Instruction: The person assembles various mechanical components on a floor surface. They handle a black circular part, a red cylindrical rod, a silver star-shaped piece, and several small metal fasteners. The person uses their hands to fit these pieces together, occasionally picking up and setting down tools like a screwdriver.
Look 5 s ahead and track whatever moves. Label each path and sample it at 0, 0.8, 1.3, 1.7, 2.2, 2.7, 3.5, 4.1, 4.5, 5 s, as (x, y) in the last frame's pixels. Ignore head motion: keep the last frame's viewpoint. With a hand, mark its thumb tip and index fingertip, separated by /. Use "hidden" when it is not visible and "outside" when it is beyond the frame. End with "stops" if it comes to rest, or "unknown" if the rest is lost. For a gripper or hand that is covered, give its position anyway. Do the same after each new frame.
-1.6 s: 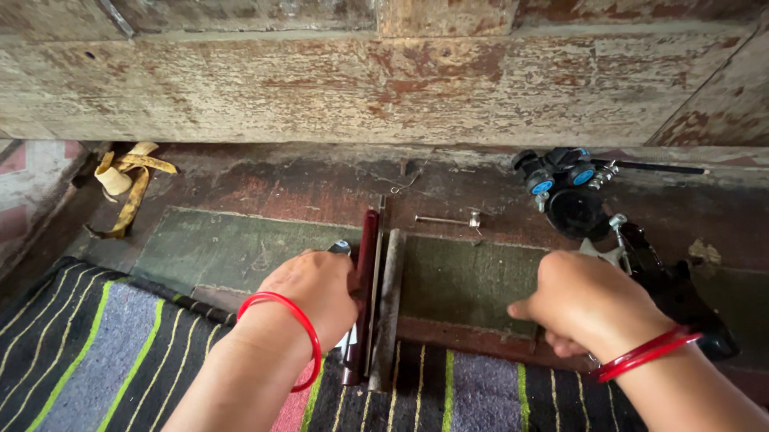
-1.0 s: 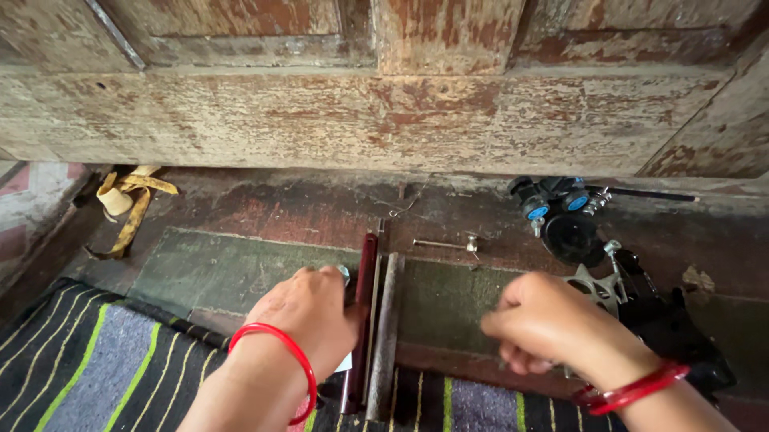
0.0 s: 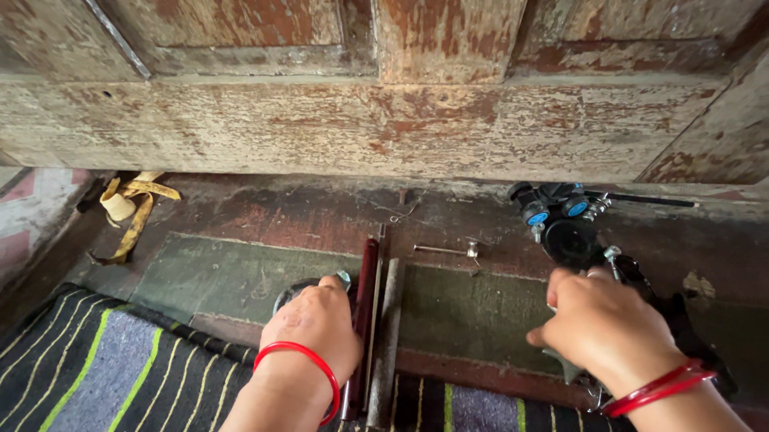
silver spiked plate with holes: (570, 360) (535, 377) (526, 373) (522, 366) (449, 283) (456, 302) (387, 285) (376, 340) (334, 347) (334, 347)
thin metal pin with nut: hidden hidden hidden hidden (529, 354) (529, 354) (529, 354) (529, 354) (529, 354) (512, 359)
left hand: (330, 323)/(329, 307) (378, 304)/(348, 296) (388, 302)/(364, 293) (393, 301)/(370, 293) (424, 307)/(403, 298) (418, 291)/(394, 285) (378, 254)/(365, 269) (356, 309)/(344, 292) (398, 277)/(409, 285) (398, 289)/(401, 276)
right hand: (531, 338)/(557, 304) (519, 332)/(534, 320) (494, 318)/(511, 323) (502, 322)/(530, 308) (494, 287)/(502, 281) (474, 349)/(484, 301) (445, 312)/(438, 293) (431, 323)/(441, 322) (506, 251)/(504, 233) (507, 338)/(499, 319)

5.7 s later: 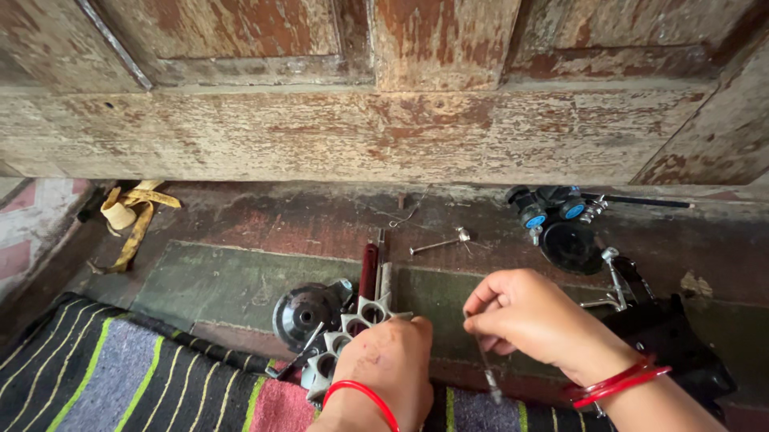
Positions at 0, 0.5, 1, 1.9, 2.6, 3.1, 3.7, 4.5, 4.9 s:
black bracket plate with holes: (675, 348) (675, 348) (654, 380) (463, 317) (429, 313) (411, 359) (415, 338) stops
thin metal pin with nut: (487, 366) (423, 322) hidden hidden hidden hidden hidden hidden hidden
left hand: (413, 364)/(417, 352) (430, 350)/(412, 335) (411, 341)/(408, 333) (454, 304)/(445, 301) (412, 284)/(405, 270) (383, 337)/(381, 297) (365, 327)/(363, 308) (416, 309)/(414, 298) (436, 322)/(433, 311)
right hand: (463, 319)/(469, 319) (456, 300)/(456, 304) (601, 344)/(632, 275) (493, 273)/(492, 292) (517, 338)/(538, 327) (434, 372)/(421, 365) (592, 388)/(623, 371) (521, 358)/(524, 350) (473, 345)/(466, 339)

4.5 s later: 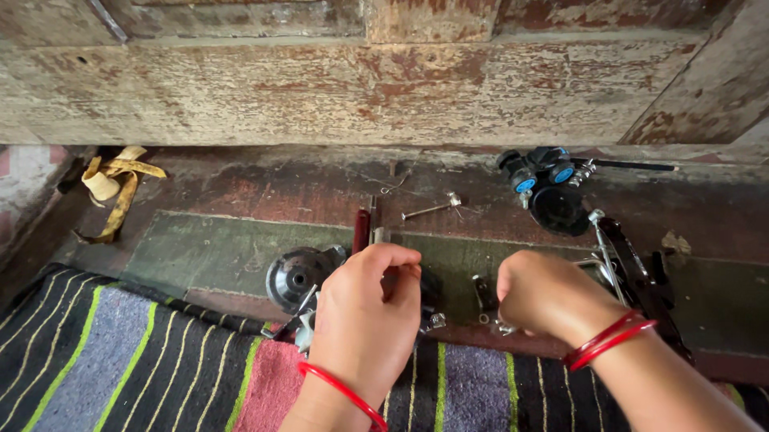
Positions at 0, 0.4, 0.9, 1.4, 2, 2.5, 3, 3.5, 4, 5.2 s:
long silver rod: (608, 262) (608, 262) (608, 262) (608, 262) (641, 369) (576, 250) (518, 281) (390, 237) (354, 251) (366, 246)
L-shaped hex key: (588, 264) (588, 264) (588, 264) (588, 264) (588, 264) (588, 264) (588, 264) (588, 264) (588, 264) (483, 257)
left hand: (412, 268)/(410, 257) (432, 280)/(429, 270) (409, 312)/(411, 288) (421, 308)/(415, 276) (423, 306)/(413, 277) (422, 298)/(414, 273) (438, 287)/(429, 280) (391, 290)/(380, 283) (352, 294)/(336, 278) (389, 282)/(380, 262)
right hand: (512, 315)/(515, 308) (468, 303)/(460, 297) (455, 306)/(456, 262) (444, 325)/(433, 307) (563, 282)/(584, 275) (586, 278)/(586, 269) (515, 245)/(522, 239) (570, 239)/(571, 241) (573, 291)/(589, 277) (482, 297)/(492, 290)

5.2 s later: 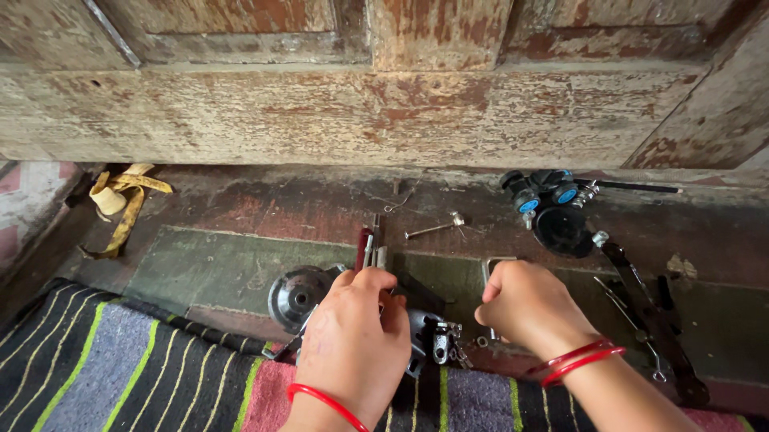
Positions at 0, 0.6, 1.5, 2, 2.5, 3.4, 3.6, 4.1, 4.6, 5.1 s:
L-shaped hex key: (488, 278) (423, 352) (470, 304) stops
long black flat bar: (652, 318) (652, 318) (593, 275) (605, 284) (427, 287) (439, 319) (452, 295) stops
small black clamp: (582, 347) (582, 347) (582, 347) (582, 347) (582, 347) (565, 351) (564, 355) (527, 328) (447, 322) (447, 322)
wire rod with looped ends: (637, 334) (637, 334) (637, 334) (637, 334) (637, 334) (637, 334) (637, 334) (637, 334) (637, 334) (555, 321)
left hand: (393, 301)/(385, 281) (424, 313)/(413, 307) (430, 333)/(414, 314) (445, 317)/(430, 308) (428, 311)/(415, 310) (411, 322)/(388, 301) (415, 313)/(388, 297) (447, 297)/(424, 293) (421, 311)/(415, 300) (431, 320)/(420, 314)
right hand: (487, 317)/(497, 310) (438, 360)/(426, 342) (587, 322)/(629, 277) (582, 284)/(614, 251) (567, 279)/(578, 285) (549, 330)/(571, 321) (549, 337)/(582, 337) (514, 300)/(520, 289) (518, 265)/(514, 268) (571, 347)/(593, 330)

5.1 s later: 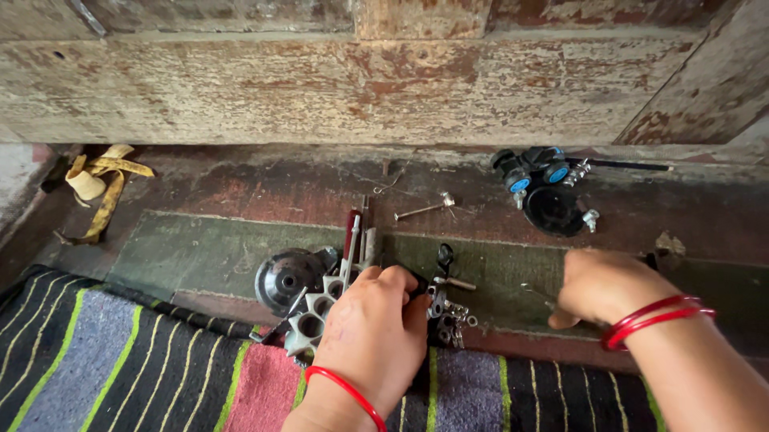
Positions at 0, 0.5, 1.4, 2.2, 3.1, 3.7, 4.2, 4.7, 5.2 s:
wire rod with looped ends: (543, 298) (546, 292) hidden (515, 280) (389, 272) (399, 279) (399, 279) (399, 279) hidden
black angled lever: hidden hidden (642, 270) (642, 270) (642, 270) hidden hidden hidden (581, 261)
left hand: (420, 300)/(409, 294) (421, 291)/(412, 287) (387, 297)/(383, 272) (412, 288)/(398, 284) (389, 299)/(377, 302) (378, 305)/(371, 302) (403, 296)/(374, 303) (407, 292)/(375, 301) (429, 272)/(409, 285)
right hand: (559, 323)/(580, 306) (543, 281)/(546, 273) (433, 279)/(424, 280) (533, 298)/(558, 310) (544, 269)/(565, 247) (561, 265)/(556, 255) (551, 286)/(552, 295) (578, 297)/(595, 259) (568, 264)/(590, 274)

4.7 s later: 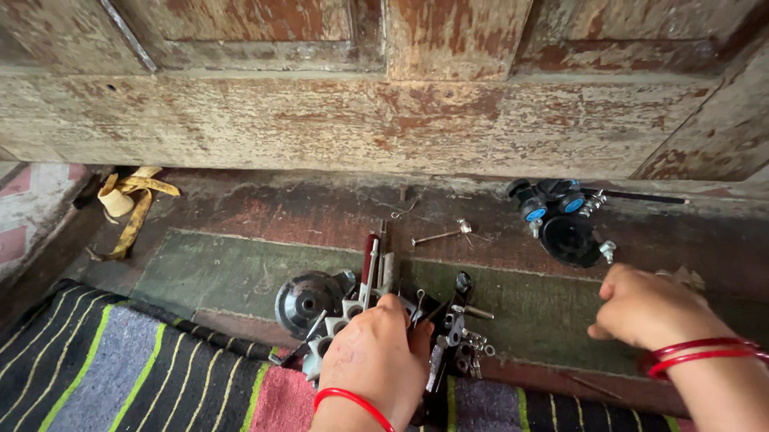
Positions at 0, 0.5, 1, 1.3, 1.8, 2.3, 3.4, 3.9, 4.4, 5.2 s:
black angled lever: hidden (599, 301) (430, 287) (457, 275) stops
small metal clip: (667, 361) (667, 361) (667, 361) (667, 361) (667, 361) (600, 350) hidden hidden hidden hidden
short thin metal pin: (594, 386) (594, 386) (594, 386) (594, 386) (594, 386) (594, 386) hidden hidden (417, 254) (512, 313)
left hand: (424, 322)/(392, 329) (448, 303)/(426, 316) (418, 320)/(426, 317) (429, 330)/(426, 323) (434, 326)/(429, 317) (429, 314)/(430, 308) (420, 265)/(422, 280) (429, 227)/(426, 245) (382, 235)/(391, 235) (393, 293)/(397, 301)
right hand: (594, 335)/(611, 296) (584, 301)/(607, 313) (491, 303)/(501, 299) (478, 324)/(487, 312) (596, 319)/(636, 326) (594, 334)/(601, 337) (568, 389)/(592, 364) (544, 322)/(556, 314) (431, 233)/(425, 236) (505, 309)/(511, 300)

